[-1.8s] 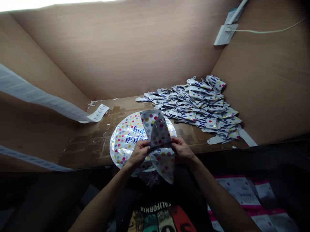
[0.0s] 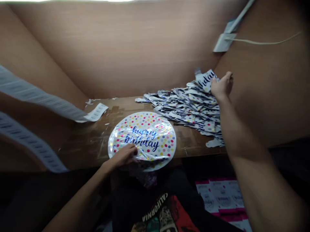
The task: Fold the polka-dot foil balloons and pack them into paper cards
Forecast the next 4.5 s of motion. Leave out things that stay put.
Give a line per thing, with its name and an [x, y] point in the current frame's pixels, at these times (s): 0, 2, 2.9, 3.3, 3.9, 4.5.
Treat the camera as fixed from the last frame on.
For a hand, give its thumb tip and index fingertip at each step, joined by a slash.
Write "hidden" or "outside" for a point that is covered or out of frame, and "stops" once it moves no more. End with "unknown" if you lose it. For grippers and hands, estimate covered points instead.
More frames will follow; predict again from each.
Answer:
polka-dot foil birthday balloon: [142, 140] [140, 130] [171, 141] [167, 128] [157, 147] [166, 143]
left hand: [138, 161]/[136, 157] [133, 131]/[132, 125] [152, 131]/[150, 129] [130, 130]/[128, 132] [135, 149]/[132, 153] [158, 140]/[157, 136]
right hand: [207, 76]/[203, 80] [166, 126]/[167, 129] [186, 135]/[191, 126] [177, 124]/[175, 126] [175, 143]/[177, 146] [171, 141]/[171, 137]

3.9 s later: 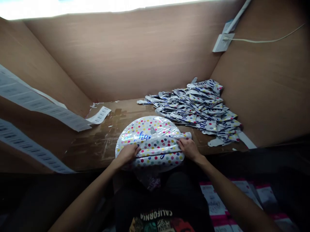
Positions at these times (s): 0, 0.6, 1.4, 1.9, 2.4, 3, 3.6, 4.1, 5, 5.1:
polka-dot foil birthday balloon: [160, 146] [163, 142] [158, 154] [161, 158] hidden hidden hidden hidden hidden hidden
polka-dot foil birthday balloon: [147, 131] [147, 131] [147, 131] [147, 131] [147, 131] [143, 138] [133, 141] [134, 142] [137, 148] [134, 153]
left hand: [139, 150]/[136, 154] [161, 139]/[159, 136] [156, 154]/[155, 150] [157, 149]/[151, 157] [148, 151]/[151, 142] [140, 149]/[140, 146] [135, 146]/[133, 146] [138, 156]/[137, 159] [135, 152]/[131, 151] [131, 152]/[131, 152]
right hand: [178, 142]/[180, 145] [174, 140]/[174, 137] [165, 145]/[162, 140] [162, 149]/[161, 151] unknown

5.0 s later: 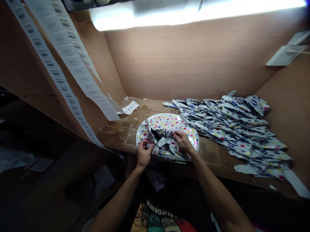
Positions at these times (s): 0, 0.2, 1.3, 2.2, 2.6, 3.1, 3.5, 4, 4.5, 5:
polka-dot foil birthday balloon: [166, 138] [166, 141] [156, 149] [171, 128] [182, 137] [185, 154] [183, 152] [193, 148] [185, 154] [192, 154]
right hand: [171, 135]/[173, 140] [171, 136]/[173, 142] [169, 162]/[172, 146] unknown

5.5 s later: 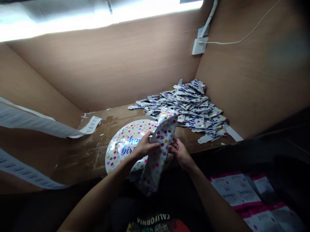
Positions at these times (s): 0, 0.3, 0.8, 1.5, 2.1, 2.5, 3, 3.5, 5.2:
polka-dot foil birthday balloon: [159, 150] [153, 149] [151, 159] [147, 149] [150, 160] [155, 164] [153, 160] [193, 73] hidden
polka-dot foil birthday balloon: [134, 146] [134, 146] [134, 146] [134, 146] [134, 146] [134, 146] [134, 146] [134, 146] [135, 134]
left hand: [159, 145]/[158, 139] [150, 152]/[151, 151] [132, 142]/[147, 146] [143, 154]/[146, 152] [145, 153]/[146, 151] [141, 155]/[145, 156] [146, 152]/[142, 161] [141, 161]/[144, 151] [120, 134]/[120, 133]
right hand: [172, 146]/[172, 139] [162, 146]/[161, 144] [158, 142]/[157, 145] [152, 151]/[151, 146] [151, 156]/[150, 152] [155, 151]/[157, 151] [151, 147]/[153, 150] [192, 77]/[194, 73] [164, 127]/[165, 130]

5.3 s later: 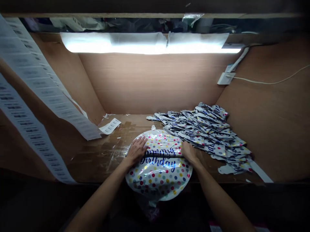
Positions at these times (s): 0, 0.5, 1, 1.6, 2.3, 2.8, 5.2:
polka-dot foil birthday balloon: [160, 144] [173, 150] [185, 161] [189, 145] [169, 160] [176, 158] [228, 108]
left hand: [145, 145]/[145, 139] [144, 148]/[142, 140] [168, 151]/[163, 146] [155, 139]/[153, 139] [143, 165]/[141, 168] [164, 161]/[163, 157] [160, 175]/[163, 171]
right hand: [182, 144]/[183, 146] [200, 154]/[203, 157] [212, 163]/[212, 165] [186, 134]/[186, 135] [181, 161]/[182, 162] [186, 155]/[188, 155] [235, 106]/[236, 108]

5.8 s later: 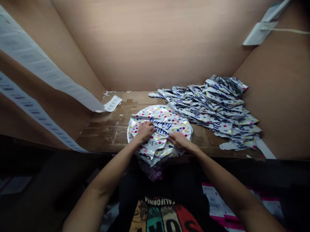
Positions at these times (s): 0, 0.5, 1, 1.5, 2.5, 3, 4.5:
polka-dot foil birthday balloon: [159, 133] [154, 152] [153, 142] [161, 121] [184, 131] [166, 146] [169, 146]
left hand: [156, 130]/[154, 132] [151, 129]/[151, 126] [130, 131]/[131, 134] [140, 119]/[139, 117] [170, 124]/[169, 125] [144, 154]/[146, 156] [162, 135]/[166, 136]
right hand: [168, 137]/[171, 141] [166, 138]/[163, 139] [177, 149]/[170, 142] [186, 122]/[187, 127] [205, 132]/[213, 122] [187, 158]/[182, 157] [179, 135]/[177, 136]

